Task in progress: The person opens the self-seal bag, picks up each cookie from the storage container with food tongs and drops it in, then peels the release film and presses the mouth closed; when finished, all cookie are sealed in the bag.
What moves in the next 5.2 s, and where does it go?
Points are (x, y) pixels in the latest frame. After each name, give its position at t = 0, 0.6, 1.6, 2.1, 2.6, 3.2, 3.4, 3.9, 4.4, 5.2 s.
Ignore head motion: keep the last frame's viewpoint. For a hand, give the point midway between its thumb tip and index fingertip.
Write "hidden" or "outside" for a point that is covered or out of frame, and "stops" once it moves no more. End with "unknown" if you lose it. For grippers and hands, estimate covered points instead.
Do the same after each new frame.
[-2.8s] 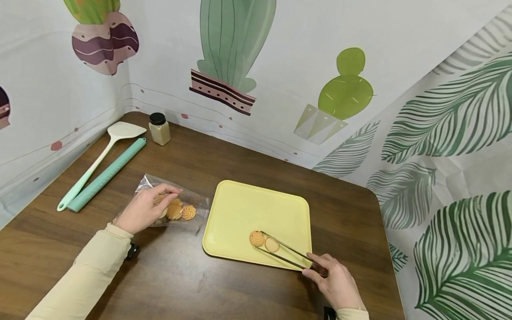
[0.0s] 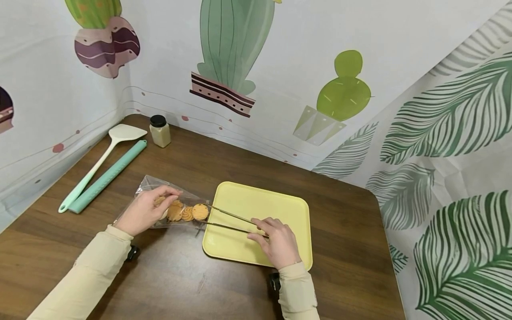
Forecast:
metal food tongs: (235, 223) (225, 220) (213, 220) (215, 220) (241, 226) (295, 246) (306, 254) (309, 261) (305, 261) (303, 261)
golden-brown round cookie: (200, 212) (190, 211) (176, 212) (174, 216) stops
right hand: (250, 229) (240, 225) (226, 223) (229, 224) (258, 232) (312, 256) (321, 265) (325, 273) (322, 273) (319, 273)

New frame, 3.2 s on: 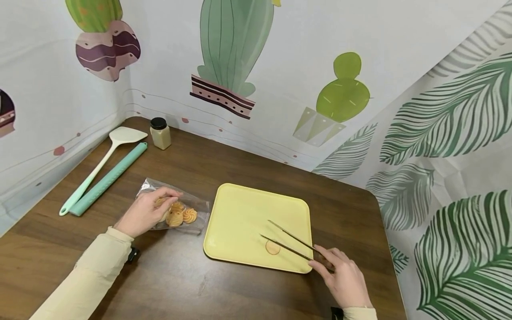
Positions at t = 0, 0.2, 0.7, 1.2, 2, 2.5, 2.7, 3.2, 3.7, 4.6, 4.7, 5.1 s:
metal food tongs: (296, 247) (307, 255) (310, 262) (306, 262) (304, 262) (307, 262) (307, 262) (305, 263) (307, 254) (277, 226) (274, 225) (266, 221)
pale round cookie: (273, 247) (273, 247) (273, 247) (273, 247) (273, 247) (273, 247) (273, 246) (273, 247) (276, 236) (247, 209) (244, 207) (234, 205)
right hand: (312, 256) (322, 265) (326, 273) (323, 273) (320, 274) (323, 275) (323, 276) (322, 275) (323, 267) (293, 237) (290, 235) (281, 230)

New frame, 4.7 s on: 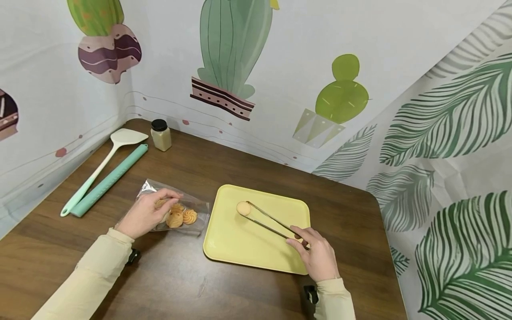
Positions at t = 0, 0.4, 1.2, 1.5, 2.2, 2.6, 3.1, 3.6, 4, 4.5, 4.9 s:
metal food tongs: (274, 226) (265, 222) (251, 224) (243, 224) (229, 222) (223, 221) (212, 219) (210, 219) (218, 222) (255, 222) (291, 219)
pale round cookie: (244, 208) (234, 206) (217, 211) (208, 214) (193, 213) (185, 213) (175, 212) (169, 220) stops
right hand: (289, 236) (280, 231) (267, 231) (259, 231) (244, 228) (237, 226) (226, 223) (224, 223) (233, 225) (269, 230) (306, 229)

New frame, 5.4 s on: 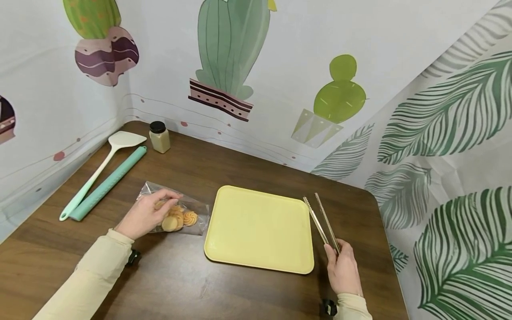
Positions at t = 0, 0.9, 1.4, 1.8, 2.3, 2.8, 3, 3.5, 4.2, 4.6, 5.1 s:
clear self-seal bag of cookies: (175, 212) (175, 212) (175, 212) (175, 213) (174, 212) (169, 210) (169, 209) (168, 203) (186, 201) (188, 202) (181, 206)
metal food tongs: (324, 228) (329, 246) (328, 247) (328, 247) (329, 250) (331, 259) stops
pale round cookie: (170, 224) (169, 224) (168, 224) (169, 223) (168, 222) (167, 217) (166, 216) (167, 209) (182, 208) (184, 209) hidden
left hand: (179, 200) (178, 201) (175, 200) (174, 200) (170, 197) (166, 194) (164, 194) (160, 184) (176, 181) (175, 182) (165, 201)
right hand: (334, 243) (339, 258) (336, 261) (335, 258) (336, 253) (323, 244) (313, 238) (262, 225) (214, 214) (210, 196) (198, 185)

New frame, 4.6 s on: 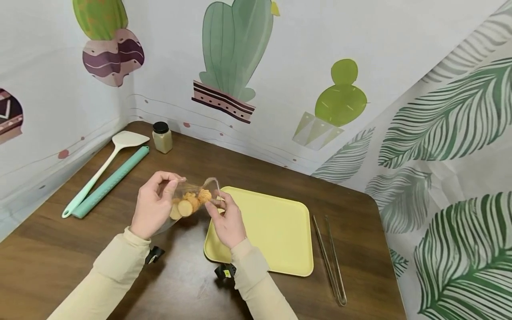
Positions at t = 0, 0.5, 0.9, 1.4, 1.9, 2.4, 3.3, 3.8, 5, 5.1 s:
clear self-seal bag of cookies: (189, 201) (183, 205) (180, 207) (181, 207) (178, 205) (178, 206) (179, 202) (181, 196) stops
left hand: (177, 182) (167, 200) (163, 188) (178, 196) (173, 189) (174, 187) (163, 189) (156, 183) (164, 191) (163, 189)
right hand: (211, 196) (199, 185) (194, 182) (184, 180) (183, 198) (180, 197) (193, 190) (204, 185) stops

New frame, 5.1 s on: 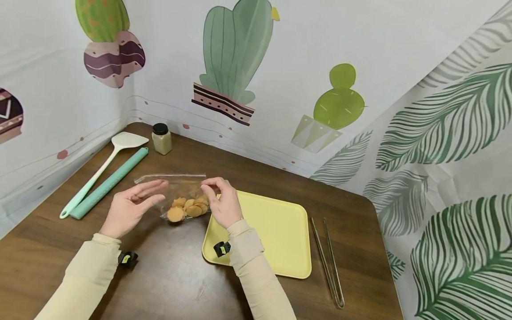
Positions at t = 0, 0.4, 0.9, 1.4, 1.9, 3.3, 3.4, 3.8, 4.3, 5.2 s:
clear self-seal bag of cookies: (178, 197) (179, 200) (183, 196) (185, 195) (187, 195) (183, 198) (183, 196) (182, 195) (180, 198) (173, 206)
left hand: (163, 190) (159, 189) (158, 192) (164, 194) (168, 193) (155, 183) (155, 182) (156, 182) (162, 182) (169, 191)
right hand: (202, 185) (206, 183) (204, 185) (204, 185) (203, 186) (212, 184) (212, 185) (213, 182) (191, 186) (168, 186)

